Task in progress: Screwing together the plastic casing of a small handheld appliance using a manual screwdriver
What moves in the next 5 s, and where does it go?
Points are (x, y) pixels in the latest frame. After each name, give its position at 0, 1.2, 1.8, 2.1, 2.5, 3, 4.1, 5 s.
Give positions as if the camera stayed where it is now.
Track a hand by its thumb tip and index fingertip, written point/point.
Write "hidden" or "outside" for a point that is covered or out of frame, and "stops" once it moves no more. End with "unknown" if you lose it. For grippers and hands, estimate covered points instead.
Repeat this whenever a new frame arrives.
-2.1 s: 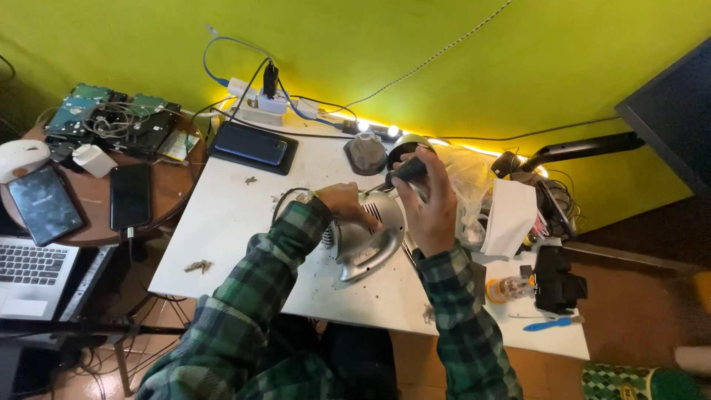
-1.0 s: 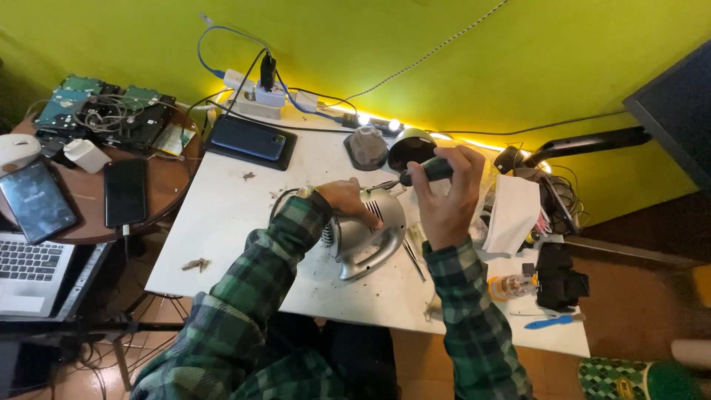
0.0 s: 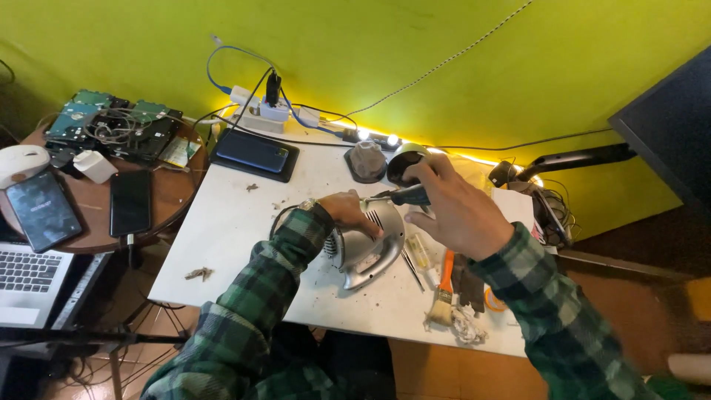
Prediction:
right hand: (410, 217)/(409, 178) (410, 177)/(429, 173) (411, 177)/(429, 177) (420, 181)/(434, 181) (409, 194)/(412, 177) (411, 178)/(427, 165) (402, 185)/(417, 158) (410, 175)/(430, 161)

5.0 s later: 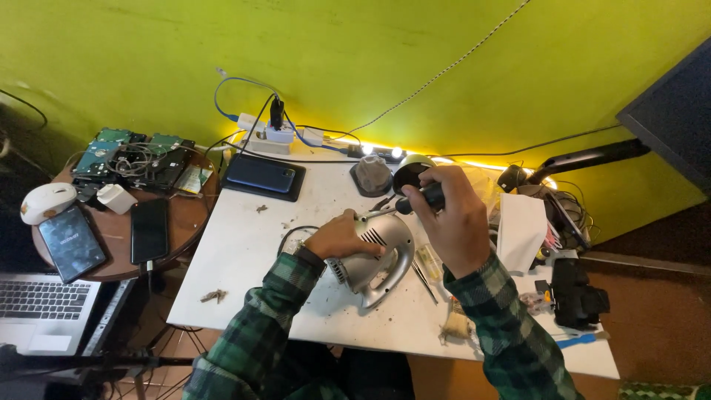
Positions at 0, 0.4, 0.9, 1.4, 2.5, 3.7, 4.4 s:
silver handheld vacuum cleaner body: (375, 256) (374, 256) (374, 258) (356, 176) (354, 172) (347, 170) (357, 188)
screwdriver with dark green handle: (405, 206) (401, 207) (399, 212) (409, 236) (381, 254) (385, 264) (418, 263)
left hand: (389, 252)/(356, 222) (388, 254)/(355, 223) (386, 255)/(354, 221) (373, 207)/(331, 162) (360, 194)/(341, 161) (357, 195)/(330, 157) (358, 190)/(316, 175)
right hand: (407, 190)/(426, 176) (401, 193)/(421, 179) (399, 203)/(419, 192) (418, 266)/(442, 250) (384, 277)/(391, 256) (388, 288)/(393, 269) (413, 284)/(417, 275)

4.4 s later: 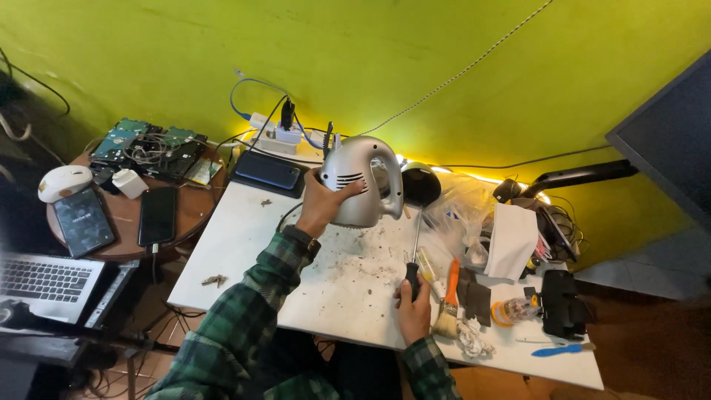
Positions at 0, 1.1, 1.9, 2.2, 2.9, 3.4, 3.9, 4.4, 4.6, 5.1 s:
silver handheld vacuum cleaner body: (360, 183) (360, 219) (357, 221) (357, 220) (353, 217) (352, 216) (349, 213) stops
screwdriver with dark green handle: (413, 262) (407, 217) (405, 222) (404, 222) (382, 250) (365, 245) (358, 230) (355, 223) (353, 222) (361, 219)
left hand: (361, 183)/(322, 169) (325, 209)/(321, 219) (323, 227)/(327, 223) (323, 228)/(322, 221) (324, 222)/(321, 225) (324, 222)/(319, 227) (326, 218)/(320, 226) stops
right hand: (407, 281)/(412, 274) (376, 236)/(400, 234) (372, 242)/(396, 236) (374, 241)/(398, 234) (394, 254)/(410, 241) (368, 250)/(375, 239) (357, 237)/(364, 216) (353, 231)/(355, 204) (351, 231)/(338, 198) (354, 225)/(372, 210)

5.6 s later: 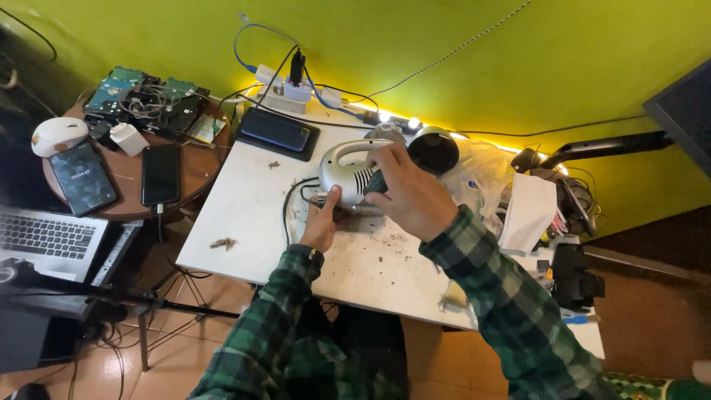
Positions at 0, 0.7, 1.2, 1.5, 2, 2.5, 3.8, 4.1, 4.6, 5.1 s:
screwdriver with dark green handle: (375, 184) (366, 177) (369, 175) (366, 174) (364, 185) (375, 197) (356, 168) (350, 167) (352, 164) (352, 172)
left hand: (339, 178)/(330, 190) (355, 192)/(343, 189) (371, 204)/(318, 185) (348, 185)/(319, 185) (353, 183)/(341, 190) (354, 185)/(336, 192) (357, 233)/(351, 168) (360, 219)/(347, 162) stops
right hand: (366, 197)/(371, 170) (354, 179)/(366, 164) (360, 186)/(364, 161) (361, 189)/(356, 160) (357, 199)/(359, 173) (363, 201)/(384, 189) (356, 181)/(342, 150) (346, 180)/(331, 149) (348, 174)/(332, 142) (335, 175)/(335, 147)

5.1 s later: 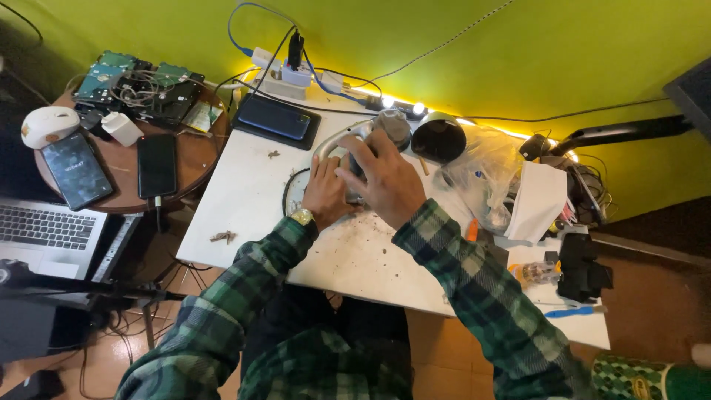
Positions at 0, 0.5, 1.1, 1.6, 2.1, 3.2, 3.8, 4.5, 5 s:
silver handheld vacuum cleaner body: (351, 168) (351, 168) (355, 169) (351, 167) (351, 164) (354, 164) (358, 164) (368, 167) (369, 167)
screwdriver with dark green handle: (357, 167) (360, 176) (369, 191) (369, 180) (361, 173) (373, 171) (386, 190) (399, 214) (415, 218)
left hand: (360, 213)/(352, 157) (358, 213)/(353, 158) (353, 219)/(356, 158) (354, 225)/(341, 162) (369, 210)/(350, 153) (374, 205)/(361, 149) (373, 208)/(373, 154) (371, 214)/(378, 161) (370, 213)/(364, 158)
right hand: (338, 170)/(339, 140) (353, 186)/(334, 150) (365, 204)/(357, 178) (364, 192)/(350, 160) (359, 184)/(340, 153) (365, 177)/(354, 152) (380, 195)/(374, 175) (401, 225)/(399, 208) (415, 225)/(429, 206)

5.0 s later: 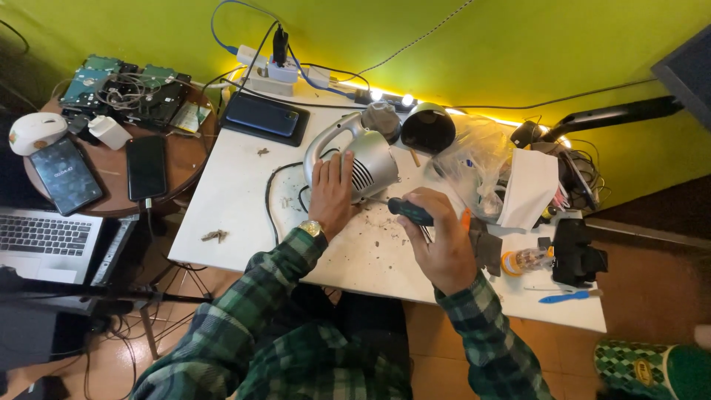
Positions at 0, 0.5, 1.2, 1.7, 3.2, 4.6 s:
screwdriver with dark green handle: (398, 207) (419, 201) (375, 143) (354, 134) (352, 184) (313, 175)
left hand: (360, 207)/(351, 151) (366, 207)/(349, 152) (341, 206)/(352, 181) (332, 205)/(351, 185) (339, 181)/(321, 170) (333, 179)/(312, 171)
right hand: (399, 214)/(410, 194) (430, 207)/(450, 187) (404, 143)/(436, 130) (377, 111)/(390, 115) (368, 190)/(388, 173) (312, 187)/(306, 170)

